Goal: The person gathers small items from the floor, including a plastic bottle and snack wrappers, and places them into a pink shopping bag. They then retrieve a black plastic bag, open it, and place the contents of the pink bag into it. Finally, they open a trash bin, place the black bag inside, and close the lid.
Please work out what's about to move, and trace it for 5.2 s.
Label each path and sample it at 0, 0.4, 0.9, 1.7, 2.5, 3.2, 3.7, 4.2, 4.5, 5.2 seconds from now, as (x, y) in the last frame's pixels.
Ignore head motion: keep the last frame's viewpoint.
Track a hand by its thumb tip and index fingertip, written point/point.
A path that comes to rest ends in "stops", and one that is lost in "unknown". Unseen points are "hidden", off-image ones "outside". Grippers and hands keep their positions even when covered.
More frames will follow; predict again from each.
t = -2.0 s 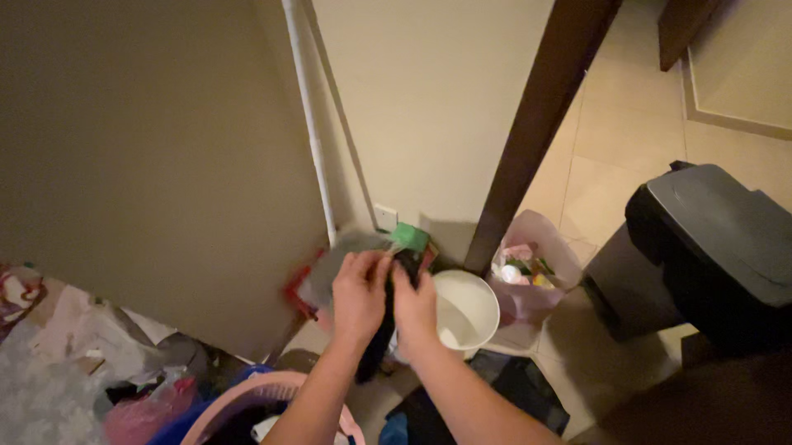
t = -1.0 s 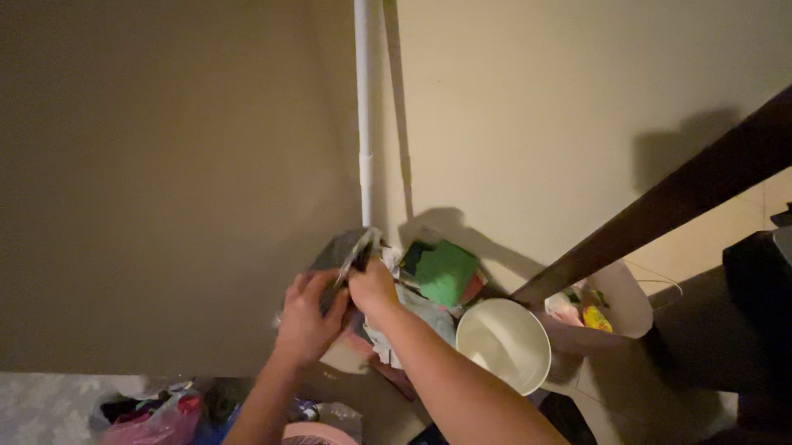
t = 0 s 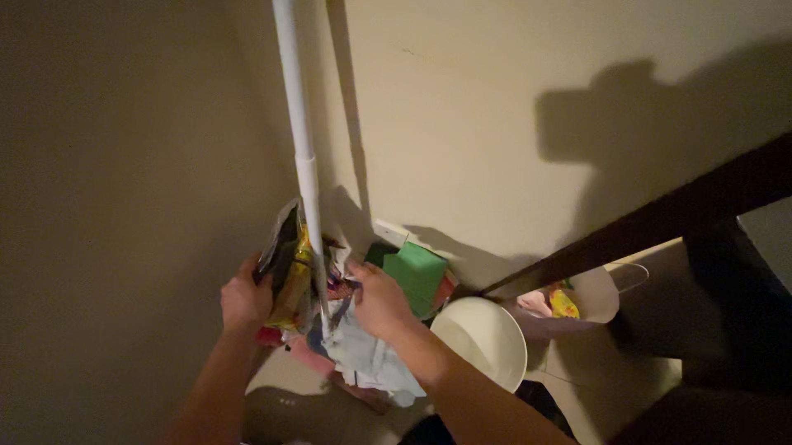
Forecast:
plastic packet of black trash bags: (290, 268) (290, 267) (317, 273) (396, 358) hidden hidden hidden hidden hidden hidden
gray lidded trash bin: (736, 303) (736, 303) (736, 303) (736, 303) (736, 303) (736, 303) (736, 303) (764, 348) (776, 340) outside
left hand: (268, 276)/(256, 252) (275, 267)/(256, 255) (333, 288)/(327, 273) (586, 420)/(589, 383) outside outside outside (782, 332)/(762, 293) (765, 271)/(733, 253) (760, 261)/(726, 246)
right hand: (360, 290)/(351, 263) (354, 289)/(345, 259) (364, 316)/(357, 277) (577, 439)/(598, 394) outside outside outside outside outside outside

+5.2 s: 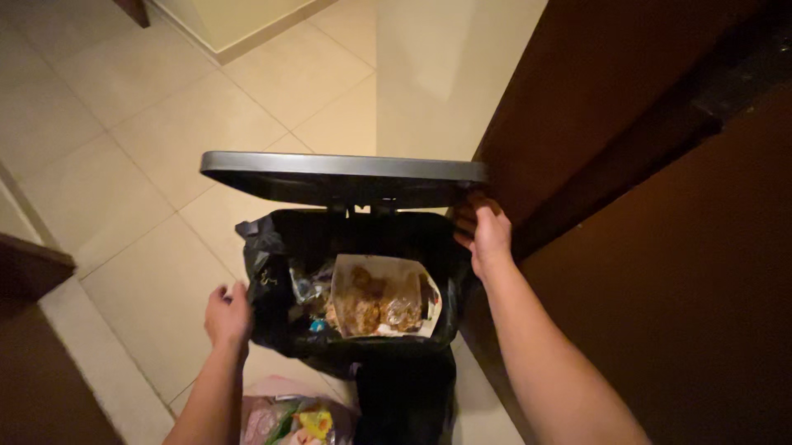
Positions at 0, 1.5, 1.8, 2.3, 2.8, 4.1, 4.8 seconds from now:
gray lidded trash bin: (350, 247) (339, 250) (339, 250) (339, 250) (339, 250) (339, 271) (335, 276)
full black trash bag: (350, 294) (344, 305) (342, 308) (340, 308) (335, 305) (345, 314) (342, 322)
left hand: (240, 285)/(222, 289) (256, 266)/(230, 247) (250, 269)/(240, 239) (240, 252)/(237, 250) (232, 315)/(220, 300) (279, 290)/(268, 280) (316, 290)/(309, 284)
right hand: (477, 209)/(470, 200) (422, 236)/(407, 224) (419, 229)/(412, 226) (420, 232)/(414, 227) (433, 255)/(437, 233) (385, 249)/(377, 245) (366, 277)/(358, 276)

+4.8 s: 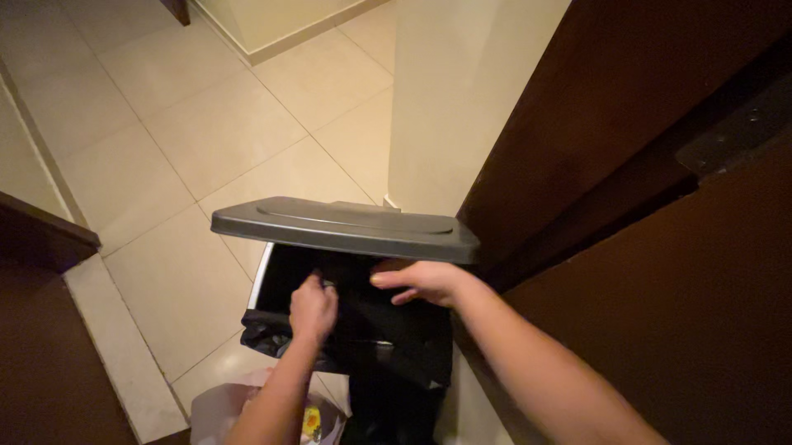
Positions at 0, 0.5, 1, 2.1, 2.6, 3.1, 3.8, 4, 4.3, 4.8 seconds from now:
gray lidded trash bin: (350, 272) (342, 281) (338, 305) (338, 297) (338, 299) (340, 304) (339, 312) (339, 312) (339, 312) (341, 305)
full black trash bag: (353, 319) (364, 332) (354, 347) (346, 342) (345, 338) (340, 350) (350, 355) (352, 353) (351, 353) (360, 318)
left hand: (329, 285)/(323, 278) (301, 281)/(300, 277) (285, 297)/(279, 298) (263, 278)/(261, 274) (303, 289)/(318, 286) (323, 359)/(319, 340) (317, 385)/(313, 383) (333, 348)/(328, 345) (340, 342)/(336, 338) (314, 304)/(318, 287)
right hand: (382, 275)/(373, 274) (421, 205)/(396, 212) (402, 345)/(405, 309) (418, 350)/(424, 342) (302, 355)/(331, 323) (351, 334)/(356, 329) (385, 321)/(385, 304) (359, 369)/(367, 323) (349, 383)/(356, 298) (358, 329)/(370, 334)

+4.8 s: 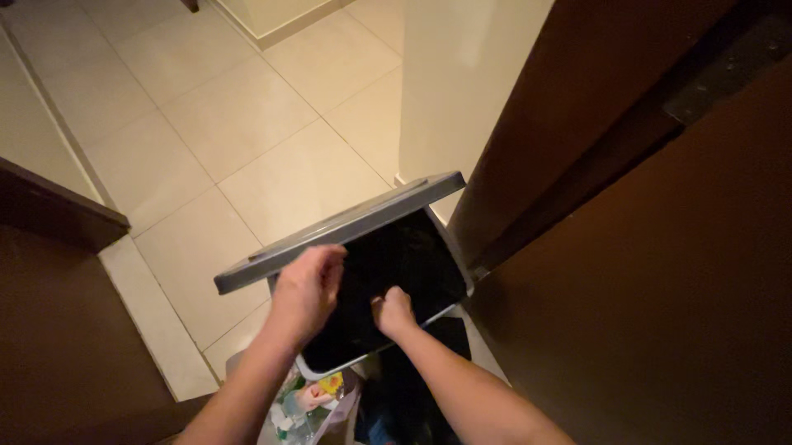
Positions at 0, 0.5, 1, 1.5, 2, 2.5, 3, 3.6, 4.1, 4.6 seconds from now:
gray lidded trash bin: (361, 272) (360, 270) (348, 271) (323, 264) (296, 261) (311, 231) (333, 232) stops
full black trash bag: (377, 290) (372, 297) (365, 297) (357, 277) (329, 266) (337, 248) (327, 275) (335, 286) (332, 302) (320, 310)
left hand: (336, 270)/(339, 254) (284, 261)/(288, 250) (263, 246)/(264, 237) (214, 250)/(218, 231) (200, 256)/(196, 229) (315, 274)/(286, 227) (290, 264)/(288, 251) (291, 269)/(287, 277) (281, 303)/(278, 315) (235, 315)/(239, 320)
right hand: (376, 301)/(387, 305) (374, 293)/(378, 281) (355, 270)/(363, 293) (352, 235)/(355, 262) (315, 210)/(323, 247) (260, 213)/(276, 235) (320, 251)/(331, 228) (368, 248)/(355, 240) (356, 264)/(355, 261) (315, 268)/(316, 272)

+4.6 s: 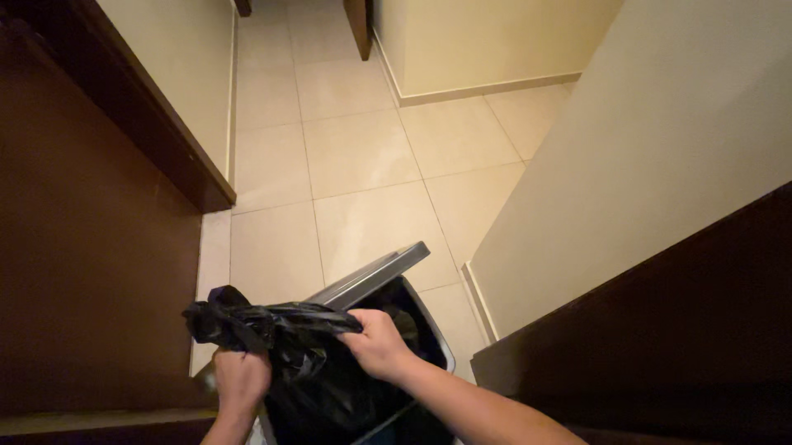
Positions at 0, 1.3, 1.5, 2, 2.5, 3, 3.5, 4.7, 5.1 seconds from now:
full black trash bag: (324, 371) (338, 350) (338, 345) (328, 341) (327, 273) (360, 230) (406, 165) (763, 70) (636, 191)
left hand: (256, 334)/(257, 338) (304, 300)/(306, 297) (328, 376)/(310, 324) (353, 348)/(339, 322) (353, 287)/(354, 282) (391, 213)/(399, 205) (411, 110)/(418, 98) outside (639, 152)/(639, 141)
right hand: (336, 332)/(336, 335) (343, 307)/(327, 311) (337, 316)/(324, 321) (313, 315)/(301, 316) (294, 212)/(289, 204) (317, 78)/(308, 58) outside unknown

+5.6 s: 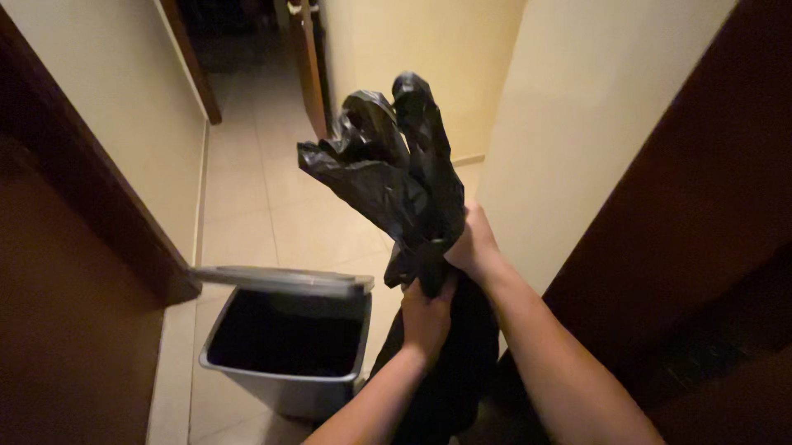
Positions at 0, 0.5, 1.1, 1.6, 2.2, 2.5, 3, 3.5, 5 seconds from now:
full black trash bag: (433, 290) (402, 333) (431, 360) (446, 383) (451, 383) (459, 384) stops
left hand: (451, 277)/(448, 269) (434, 339)/(428, 333) (425, 367)/(427, 360) (432, 375)/(434, 375) (442, 397)/(423, 383) (424, 413)/(408, 393) outside outside outside
right hand: (429, 223)/(427, 219) (416, 297)/(412, 292) (440, 350)/(445, 334) (465, 375)/(471, 357) (469, 392)/(483, 383) (461, 404)/(470, 393) outside outside outside

